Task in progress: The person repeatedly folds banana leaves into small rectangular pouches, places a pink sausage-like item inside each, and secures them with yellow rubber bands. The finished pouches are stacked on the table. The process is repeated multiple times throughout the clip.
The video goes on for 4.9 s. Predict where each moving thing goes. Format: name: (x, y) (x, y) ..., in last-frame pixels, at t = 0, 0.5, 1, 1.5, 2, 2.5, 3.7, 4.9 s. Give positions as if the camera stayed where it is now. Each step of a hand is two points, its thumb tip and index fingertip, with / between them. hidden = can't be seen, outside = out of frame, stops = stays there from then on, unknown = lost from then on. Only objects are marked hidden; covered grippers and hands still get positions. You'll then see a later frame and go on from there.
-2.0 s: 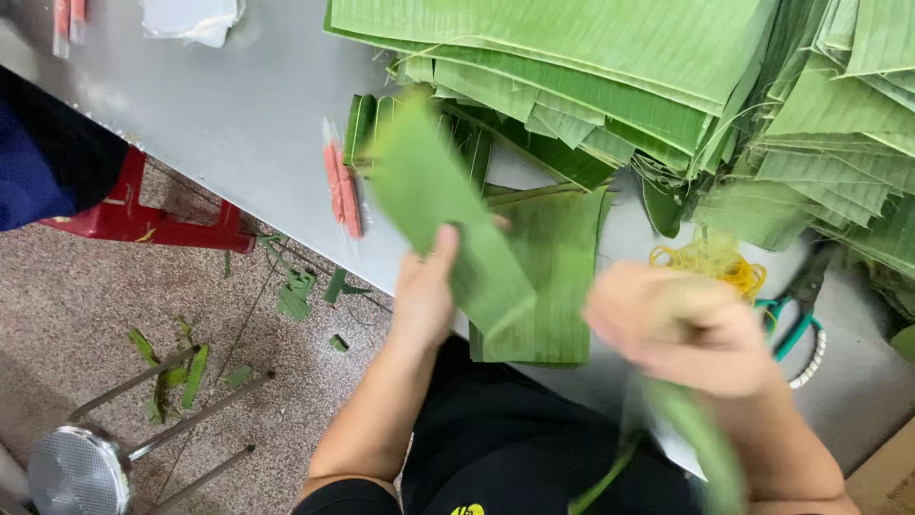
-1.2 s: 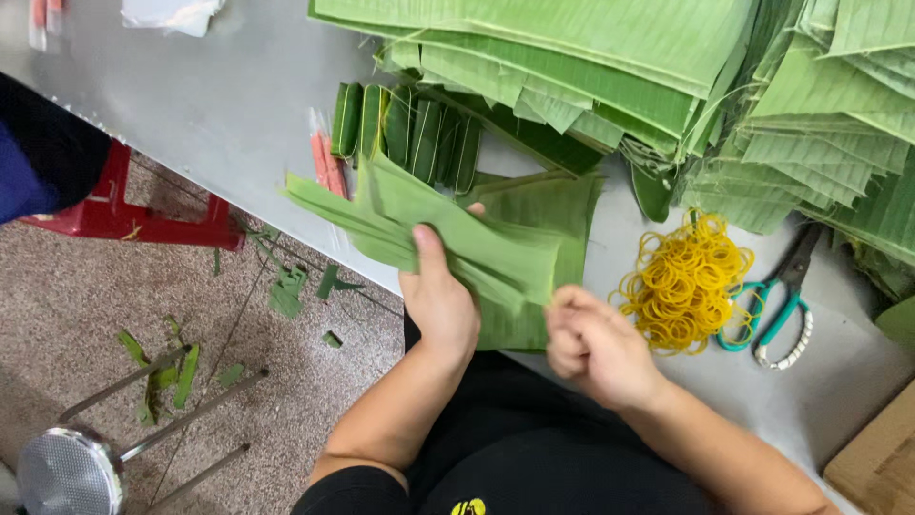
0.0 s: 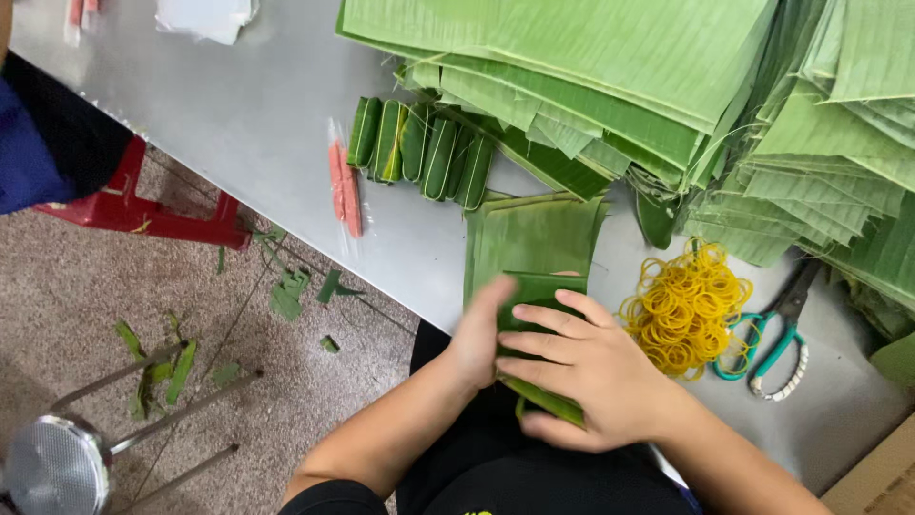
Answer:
banana leaf piece: (543, 336) (558, 354) (535, 288) (543, 282) (537, 286) (537, 288) (536, 268) (541, 316)
pink sausage in plastic wrap: (337, 182) (337, 182) (337, 182) (387, 190) (529, 309) (543, 317) hidden hidden
banana leaf wrapper: (532, 243) (532, 243) (532, 243) (532, 243) (532, 243) (532, 243) (532, 243) (544, 280)
left hand: (522, 286)/(555, 287) (550, 368)/(540, 360) (330, 191)/(314, 183) (397, 227)/(384, 189) (488, 291)/(509, 289) (517, 325)/(516, 304) (526, 282)/(520, 264) (520, 323)/(532, 305)
right hand: (533, 412)/(509, 363) (565, 315)/(578, 314) (532, 331)/(506, 302) (521, 328)/(516, 288) (564, 317)/(558, 324) (547, 337)/(550, 311) (549, 289)/(546, 263) (555, 335)/(548, 305)

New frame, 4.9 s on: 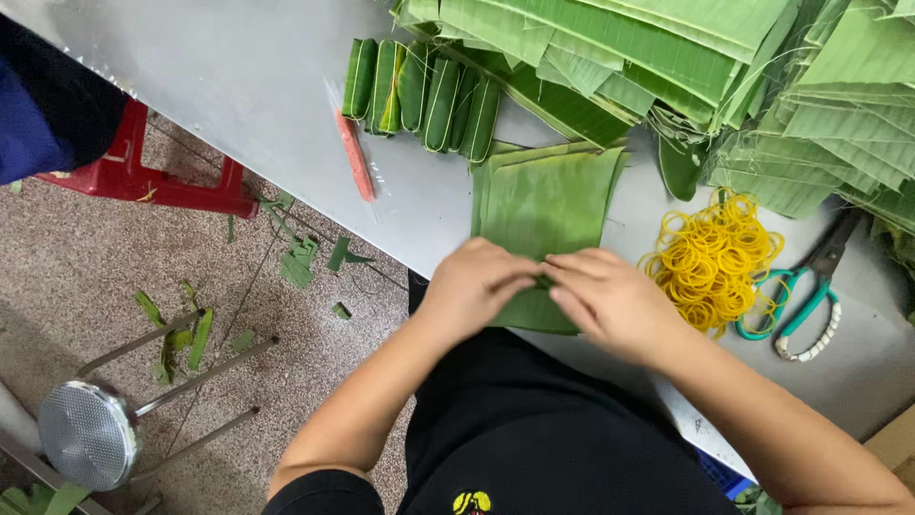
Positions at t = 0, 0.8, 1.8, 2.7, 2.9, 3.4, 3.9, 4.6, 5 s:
banana leaf wrapper: (543, 236) (544, 235) (546, 234) (543, 271) (563, 279) (559, 278) (573, 286) (589, 296) (611, 322)
left hand: (521, 286)/(533, 267) (534, 266)/(529, 245) (545, 256)/(537, 205) (554, 289)/(550, 231) (556, 315)/(554, 223) (554, 305)/(561, 242) (535, 301)/(589, 323) (567, 330)/(604, 261) (597, 368)/(606, 266)
right hand: (558, 298)/(551, 267) (553, 278)/(551, 250) (571, 260)/(566, 206) (546, 328)/(534, 264) (561, 330)/(561, 247) (564, 317)/(556, 264) (553, 316)/(553, 293) (612, 281)/(595, 267) (618, 280)/(604, 274)

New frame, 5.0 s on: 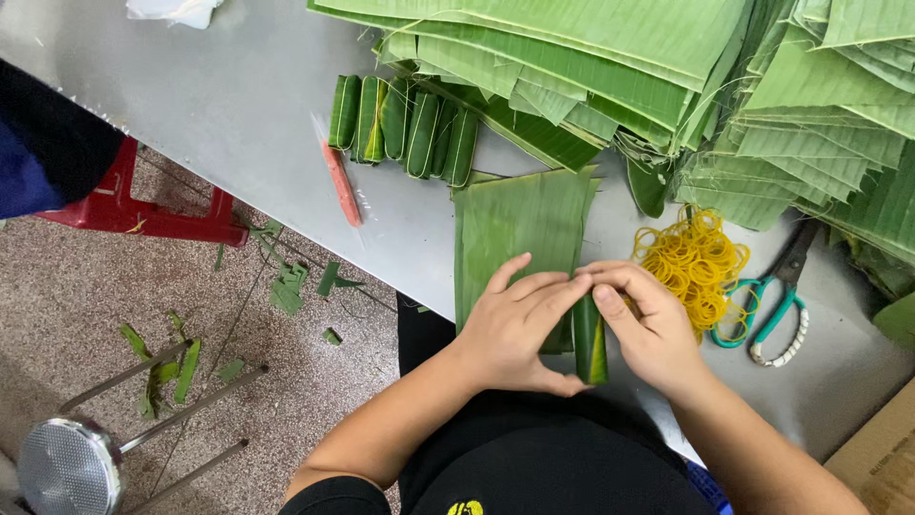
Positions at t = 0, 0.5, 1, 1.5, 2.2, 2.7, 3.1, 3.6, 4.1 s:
banana leaf wrapper: (589, 336) (583, 334) (561, 323) (542, 276) (545, 296) (555, 292) (561, 339) (455, 127) (459, 133)
yellow rubber band: hidden hidden (622, 319) (540, 281) (567, 299) (547, 317) (591, 336) hidden hidden
left hand: (581, 380)/(585, 282) (578, 387)/(575, 276) (545, 380)/(563, 263) (548, 332)/(525, 227) (569, 331)/(514, 234) (577, 338)/(552, 241) (562, 403)/(588, 284) (481, 206)/(476, 146) (497, 213)/(503, 174)
right hand: (598, 295)/(585, 290) (695, 257)/(705, 256) (587, 314)/(589, 303) (565, 351)/(563, 348) (637, 328)/(594, 320) (559, 345)/(545, 309) (597, 304)/(564, 297) (633, 98)/(632, 75) (636, 54)/(635, 48)

